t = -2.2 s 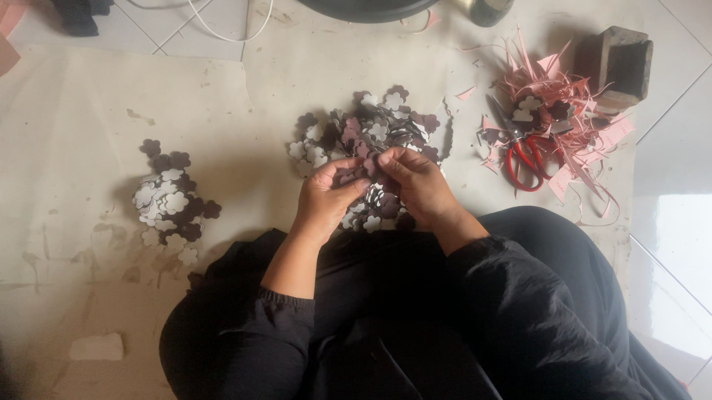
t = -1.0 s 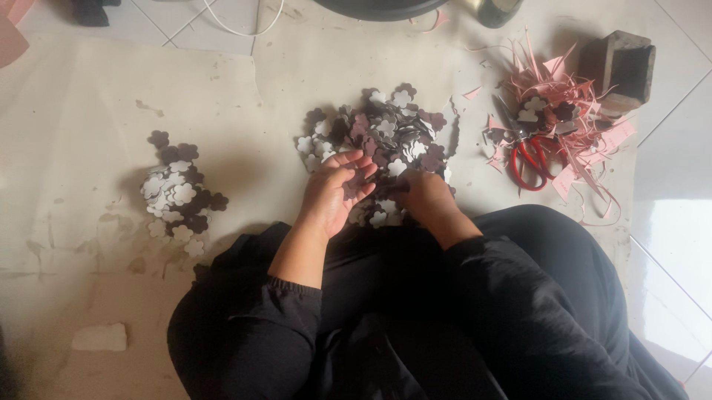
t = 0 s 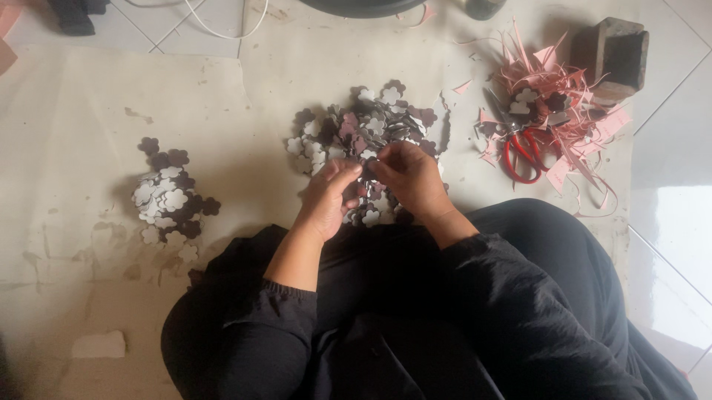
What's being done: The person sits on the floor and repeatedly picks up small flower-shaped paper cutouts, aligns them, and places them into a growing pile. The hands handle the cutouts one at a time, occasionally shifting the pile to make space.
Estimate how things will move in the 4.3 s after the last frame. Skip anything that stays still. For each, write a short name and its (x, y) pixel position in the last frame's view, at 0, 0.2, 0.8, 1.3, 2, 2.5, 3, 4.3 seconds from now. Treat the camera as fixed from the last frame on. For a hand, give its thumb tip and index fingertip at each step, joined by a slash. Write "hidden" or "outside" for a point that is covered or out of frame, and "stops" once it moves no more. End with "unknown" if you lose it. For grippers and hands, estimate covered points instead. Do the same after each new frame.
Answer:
bunch of brown and white flower cutouts: (360, 178) (352, 173) (340, 179) (359, 171) (357, 169) (356, 169) (349, 158) (359, 168)
left hand: (357, 169)/(355, 168) (348, 163)/(341, 163) (336, 170)/(339, 154) (360, 167)/(360, 168) (351, 160)/(358, 165) (348, 159)/(352, 165) (343, 157)/(347, 152) (367, 167)/(370, 166)
right hand: (374, 166)/(376, 163) (378, 168)/(378, 160) (389, 167)/(386, 157) (374, 171)/(377, 158) (373, 168)/(373, 159) (373, 175)/(372, 163) (388, 163)/(392, 162) (388, 157)/(389, 154)

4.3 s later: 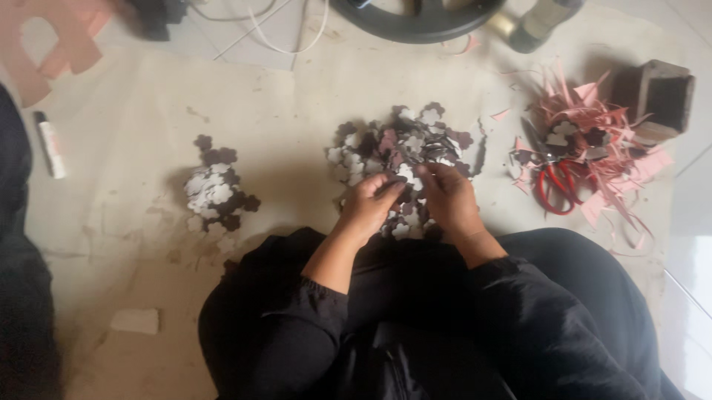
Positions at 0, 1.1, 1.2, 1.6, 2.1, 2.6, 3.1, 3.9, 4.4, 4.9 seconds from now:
bunch of brown and white flower cutouts: hidden hidden hidden hidden (403, 197) (385, 200) (392, 191) (387, 186) (377, 203) (396, 200)
left hand: (400, 182)/(403, 181) (275, 169)/(241, 146) (325, 173)/(307, 156) (403, 201)/(382, 184) (406, 198)/(394, 189) (394, 209)/(398, 197) (398, 197)/(407, 186) (392, 194)/(398, 188) (377, 191)/(383, 190) (413, 200)/(416, 202)

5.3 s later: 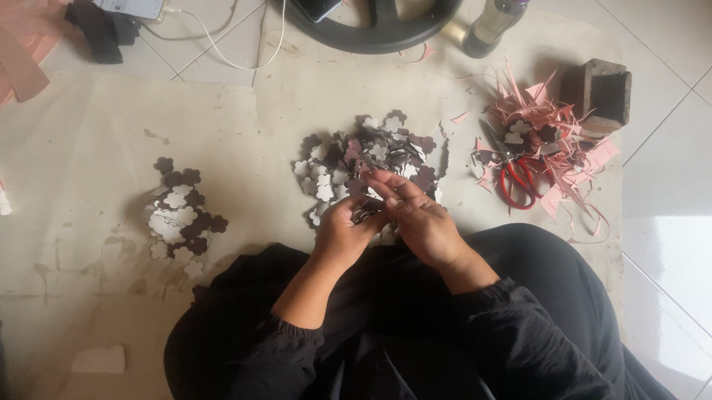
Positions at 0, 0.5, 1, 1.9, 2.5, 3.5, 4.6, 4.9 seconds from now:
bunch of brown and white flower cutouts: (367, 206) (371, 200) (370, 199) (357, 200) (360, 198) (357, 196) stops
left hand: (389, 212)/(385, 209) (366, 206)/(369, 193) (362, 211)/(371, 197) (341, 183)/(361, 178) (346, 193)/(360, 179) (352, 199)/(364, 178) (356, 203)/(368, 175) (351, 197)/(363, 173)
right hand: (393, 202)/(374, 176) (394, 199)/(390, 179) (395, 196)/(389, 180) (367, 214)/(365, 197) (388, 189)/(384, 194) (367, 209)/(376, 202) (371, 200)/(373, 191) (389, 189)/(390, 183)

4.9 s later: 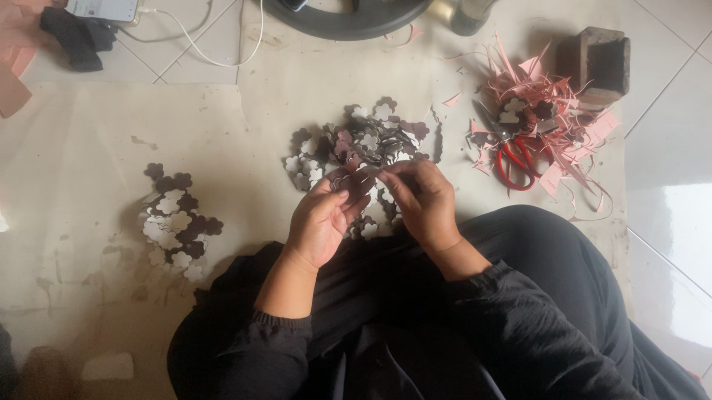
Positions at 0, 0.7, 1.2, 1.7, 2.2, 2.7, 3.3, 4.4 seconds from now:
left hand: (344, 190)/(354, 165) (357, 188)/(359, 180) (362, 193)/(361, 185) (361, 195)/(360, 185) (325, 174)/(350, 171) (350, 188)/(352, 174) (331, 186)/(351, 166) (327, 178)/(343, 171)
right hand: (381, 179)/(383, 173) (371, 182)/(369, 185) (381, 175)/(369, 195) (382, 174)/(375, 181) (355, 203)/(361, 187) (364, 195)/(363, 199) (373, 183)/(373, 172) (373, 183)/(375, 177)

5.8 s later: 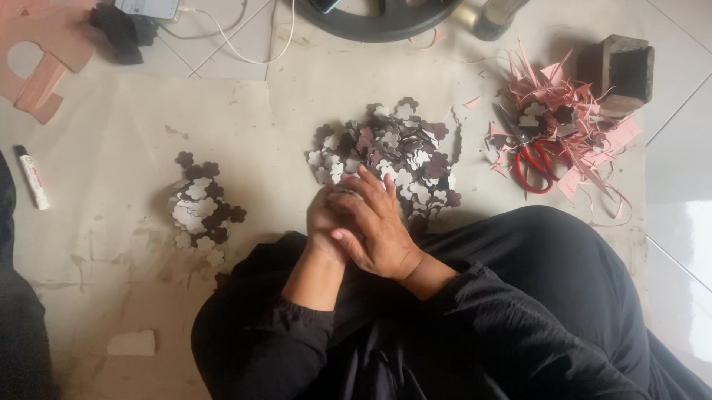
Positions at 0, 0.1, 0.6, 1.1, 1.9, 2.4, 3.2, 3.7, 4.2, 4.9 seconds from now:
bunch of brown and white flower cutouts: (343, 196) (303, 196) (185, 200) hidden hidden hidden hidden hidden hidden hidden
bunch of brown and white flower cutouts: hidden hidden hidden (421, 166) (405, 185) (400, 175) (384, 187) (394, 195) (381, 193) (378, 183)
left hand: (330, 180)/(347, 180) (285, 170)/(301, 171) (181, 174)/(172, 175) (305, 173)/(308, 161) (396, 188)/(399, 177) (387, 181)/(387, 177) (370, 178)/(387, 164) (392, 197)/(403, 170) (398, 200)/(404, 178) (391, 190)/(392, 175)
right hand: (346, 225)/(347, 198) (369, 201)/(368, 183) (403, 198)/(422, 153) (416, 177)/(414, 157) (412, 190)/(417, 178) (407, 178)/(402, 171) (388, 195)/(396, 154) (410, 199)/(409, 177) (402, 180)/(420, 168) (414, 166)/(409, 167)

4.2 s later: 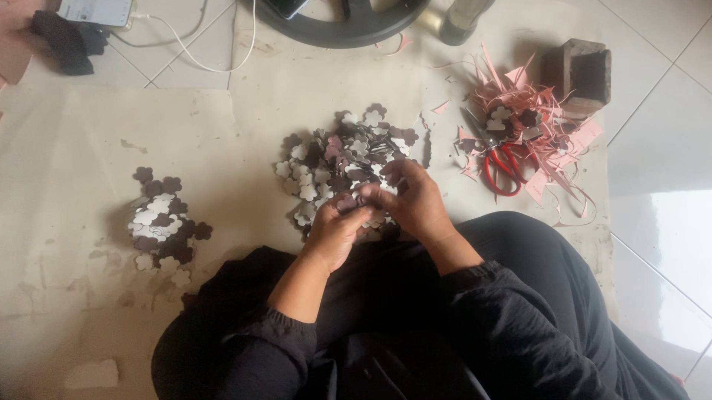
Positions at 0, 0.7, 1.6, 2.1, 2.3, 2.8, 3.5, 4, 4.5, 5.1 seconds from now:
bunch of brown and white flower cutouts: (353, 202) (349, 192) (351, 193) (342, 192) (344, 189) (343, 192) (342, 188) (350, 191) (340, 185) (337, 182)
left hand: (369, 209)/(375, 186) (362, 199)/(363, 183) (352, 196)/(355, 191) (355, 197)/(356, 176) (354, 197)/(356, 178) (331, 180)/(344, 174) (355, 196)/(351, 178) (338, 192)/(347, 175) (351, 194)/(352, 172) (341, 186)/(348, 170)
right hand: (373, 188)/(391, 176) (384, 174)/(380, 175) (381, 175)/(383, 176) (370, 187)/(365, 180) (378, 177)/(369, 184) (367, 192)/(363, 179) (367, 181)/(367, 190) (377, 177)/(380, 181) (363, 186)/(364, 185) (371, 179)/(374, 180)

